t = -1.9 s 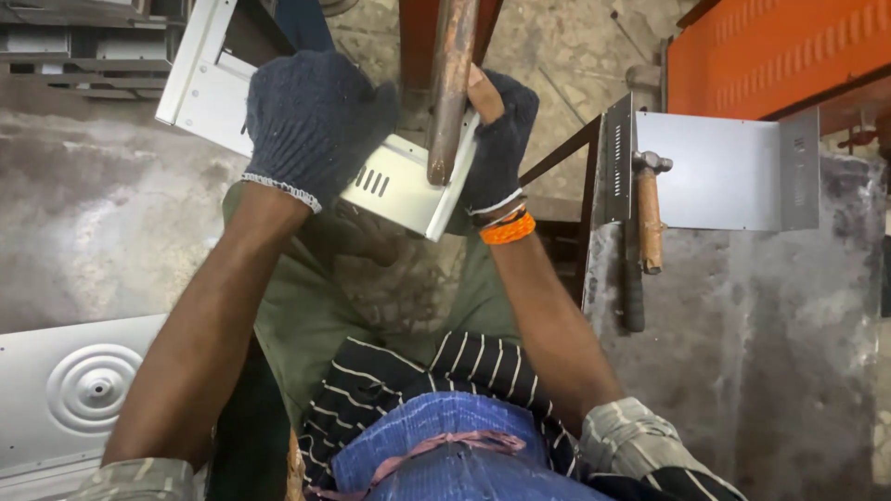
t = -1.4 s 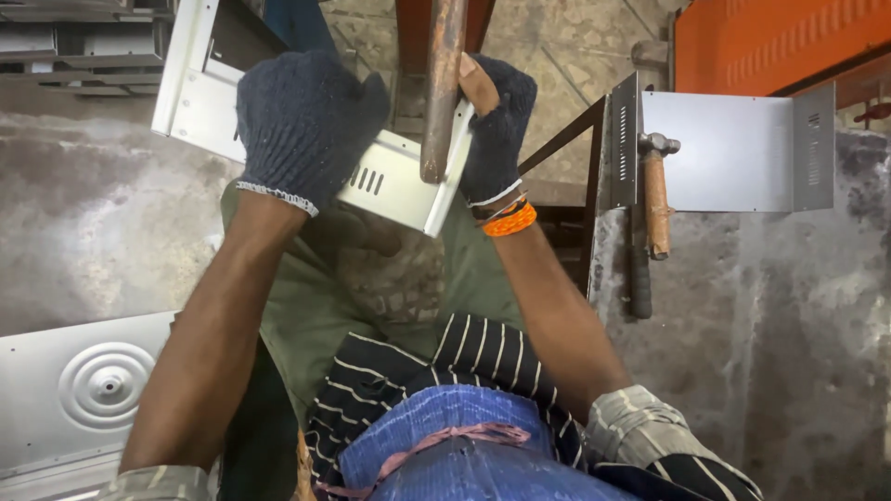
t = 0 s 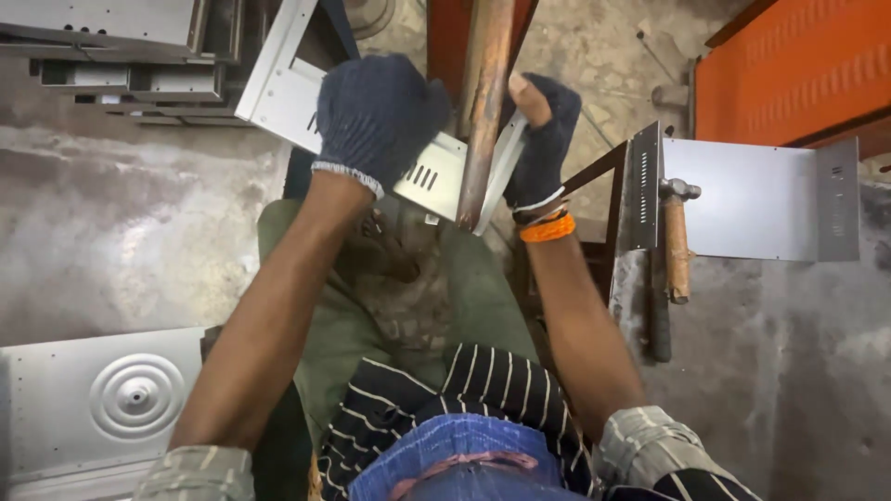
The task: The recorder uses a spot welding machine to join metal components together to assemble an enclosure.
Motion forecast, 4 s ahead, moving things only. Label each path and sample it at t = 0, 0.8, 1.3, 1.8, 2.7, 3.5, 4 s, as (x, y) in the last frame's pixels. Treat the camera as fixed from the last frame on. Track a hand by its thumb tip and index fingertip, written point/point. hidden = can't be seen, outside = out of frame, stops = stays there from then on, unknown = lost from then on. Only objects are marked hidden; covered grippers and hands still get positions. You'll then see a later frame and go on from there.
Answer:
vented sheet-metal enclosure: (376, 132) (401, 274) outside outside outside (826, 409) (826, 409)
metal panel with embossed rings: (104, 404) (104, 404) (104, 404) (104, 404) (104, 404) (104, 404) (67, 406)
left hand: (439, 81)/(408, 113) (446, 178)/(410, 209) (511, 274)/(464, 299) (729, 433)/(656, 443) (744, 404)/(738, 379) (531, 303)/(523, 291) (214, 335)/(204, 342)
right hand: (527, 92)/(521, 94) (527, 167)/(513, 186) (615, 240)/(579, 266) (826, 304)/(791, 364) (772, 307)/(803, 337) (458, 284)/(454, 272) (348, 354)/(354, 339)

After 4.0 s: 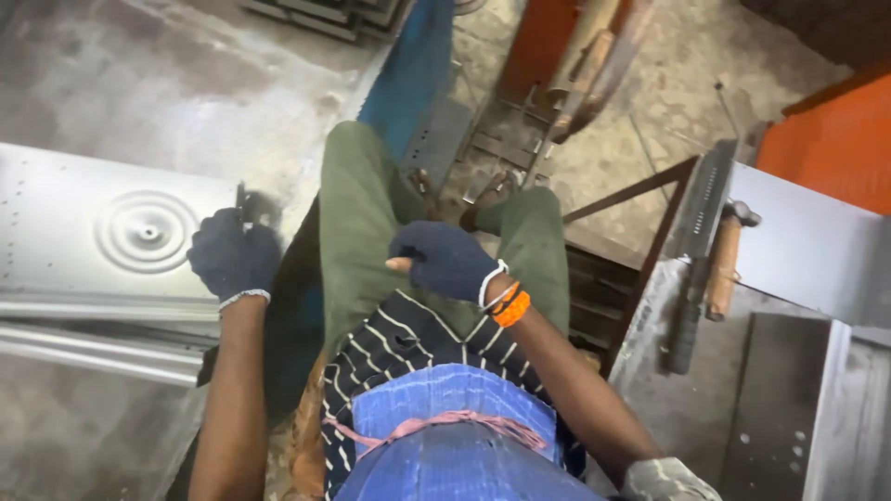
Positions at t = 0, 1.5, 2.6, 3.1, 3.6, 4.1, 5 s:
metal panel with embossed rings: (111, 234) (222, 156) (706, 236) (626, 51) (620, 33) (641, 45) (650, 40)
left hand: (259, 217)/(247, 221) (91, 89)/(88, 100) (568, 239)/(551, 210) (526, 171)/(536, 173) (533, 206)/(539, 198) outside outside
right hand: (390, 268)/(398, 257) (351, 205)/(318, 206) (594, 173)/(601, 149) (649, 202)/(671, 175) (557, 190)/(565, 168) (559, 200)/(536, 177) (573, 198)/(555, 173)

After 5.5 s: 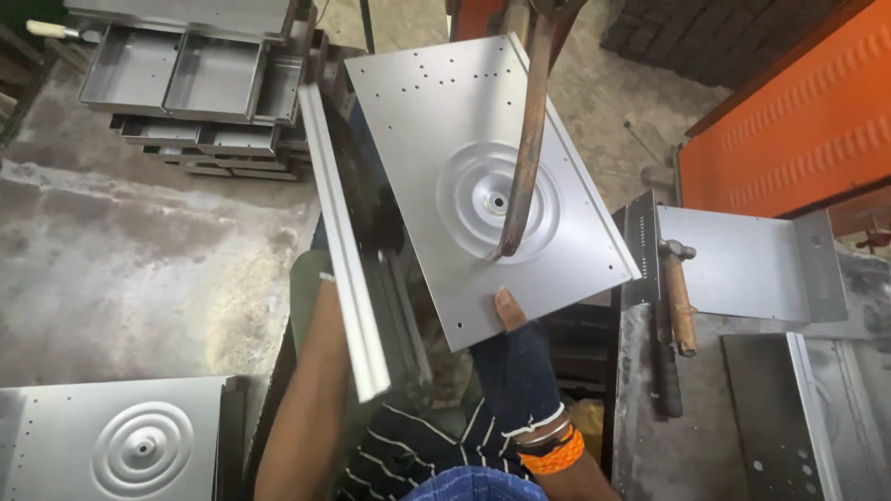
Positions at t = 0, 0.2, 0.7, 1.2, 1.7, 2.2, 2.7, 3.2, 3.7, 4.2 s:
metal panel with embossed rings: (487, 181) (488, 178) (482, 180) (484, 174) (485, 182) (490, 175) (487, 181) (550, 150) (585, 136) (573, 132)
narrow perforated metal side panel: (365, 244) (387, 237) (379, 218) (374, 200) (384, 212) (389, 211) (386, 205) (443, 161) (472, 143) (463, 141)
left hand: (323, 207)/(341, 201) (368, 225)/(390, 228) (375, 204)/(401, 204) (375, 184)/(399, 172) (371, 177)/(399, 168) (418, 233)/(419, 215) (416, 232)/(415, 189) (465, 187)/(447, 123) (490, 166)/(473, 103) (483, 182)/(489, 159)
right hand: (503, 295)/(493, 275) (506, 293)/(492, 279) (504, 295)/(495, 278) (478, 325)/(484, 288) (471, 322)/(485, 285) (492, 296)/(501, 273) (620, 270)/(592, 249) (662, 212)/(631, 203) (660, 192)/(633, 196) (659, 151)/(633, 170)

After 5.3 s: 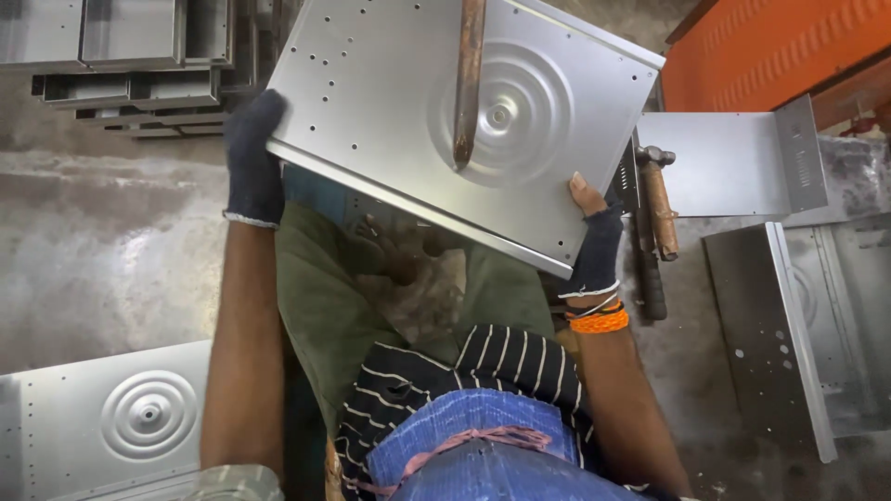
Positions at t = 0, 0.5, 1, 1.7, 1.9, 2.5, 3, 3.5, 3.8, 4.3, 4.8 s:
metal panel with embossed rings: (471, 104) (555, 99) (603, 102) (605, 89) (615, 97) (604, 83) (550, 76) (516, 68) (473, 77) (432, 68) (375, 70)
narrow perforated metal side panel: (418, 212) (519, 210) (574, 218) (586, 208) (594, 212) (583, 202) (536, 199) (507, 186) (467, 194) (433, 186) (371, 193)
left hand: (266, 104)/(265, 77) (378, 113)/(373, 85) (426, 128)/(415, 98) (464, 188)/(410, 105) (504, 217)/(425, 112) (488, 210)/(419, 109) (426, 199)/(407, 170) (394, 188)/(342, 126) (372, 182)/(298, 111) (319, 187)/(252, 114) (199, 169)/(178, 144)
right hand: (578, 183)/(568, 159) (686, 160)/(670, 148) (742, 158)/(724, 137) (752, 137)/(737, 122) (754, 134)/(735, 112) (725, 122)/(705, 106) (710, 106)/(687, 100) (667, 104)/(653, 93) (628, 100)/(600, 85) (570, 92)/(552, 83) (535, 102)/(512, 77)

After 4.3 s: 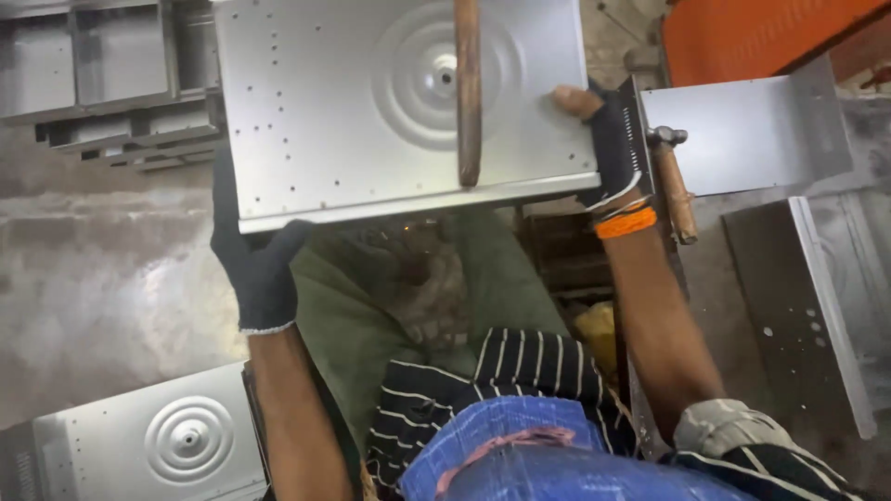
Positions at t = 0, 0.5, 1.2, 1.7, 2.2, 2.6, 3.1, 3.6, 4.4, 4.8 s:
metal panel with embossed rings: (406, 86) (348, 95) (321, 86) (522, 114) (489, 178) (485, 180) (485, 185) (486, 182) stops
narrow perforated metal side panel: (420, 205) (359, 218) (324, 210) (503, 215) (385, 216) (384, 211) (386, 207) stops
left hand: (304, 219)/(229, 153) (185, 212)/(161, 190) (174, 198)/(157, 174) (355, 183)/(371, 165) (376, 161)/(370, 152) (377, 140)/(379, 137) (376, 134)/(380, 133) (374, 132)/(376, 130) (376, 129)/(377, 123) (378, 128)/(382, 124)
right hand: (551, 94)/(533, 85) (515, 109)/(490, 85) (489, 111)/(483, 78) (610, 165)/(603, 152) (544, 178)/(501, 170) (603, 115)/(623, 69) (469, 142)/(486, 157) (466, 149)/(478, 154) (480, 150)/(494, 155) (480, 147)/(494, 153)

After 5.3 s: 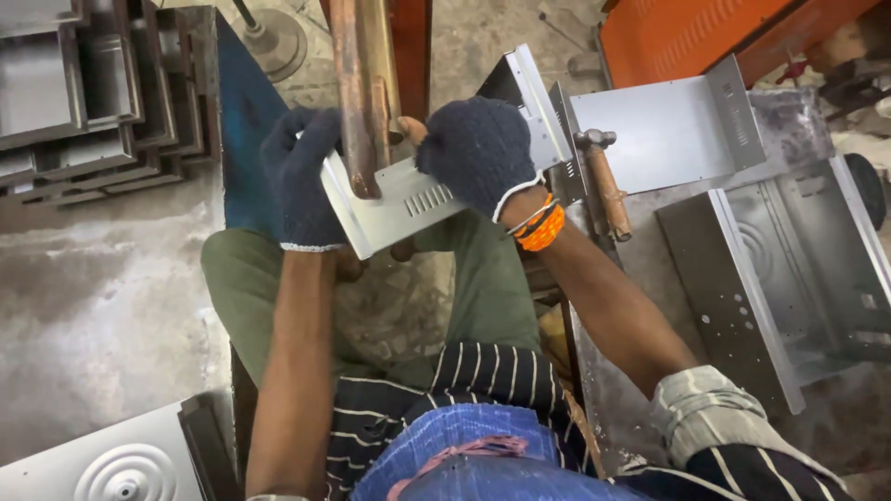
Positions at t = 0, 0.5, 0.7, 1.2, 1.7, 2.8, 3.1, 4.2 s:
metal panel with embossed rings: (445, 178) (469, 174) (469, 173) (471, 183) (459, 135) (478, 218) (481, 243) (278, 209)
narrow perforated metal side panel: (343, 209) (372, 221) (373, 221) (378, 227) (347, 152) (364, 240) (363, 258) (405, 225)
left hand: (327, 120)/(334, 131) (342, 117)/(357, 131) (352, 118)/(361, 125) (356, 129)/(368, 136) (333, 66)/(346, 69) (347, 146)/(354, 164) (300, 193)/(323, 180) (351, 162)/(329, 192)
right hand: (405, 132)/(441, 150) (431, 119)/(474, 145) (435, 122)/(474, 145) (438, 136)/(477, 162) (421, 78)/(456, 101) (419, 182)/(466, 204) (416, 208)/(458, 231) (422, 134)/(398, 133)

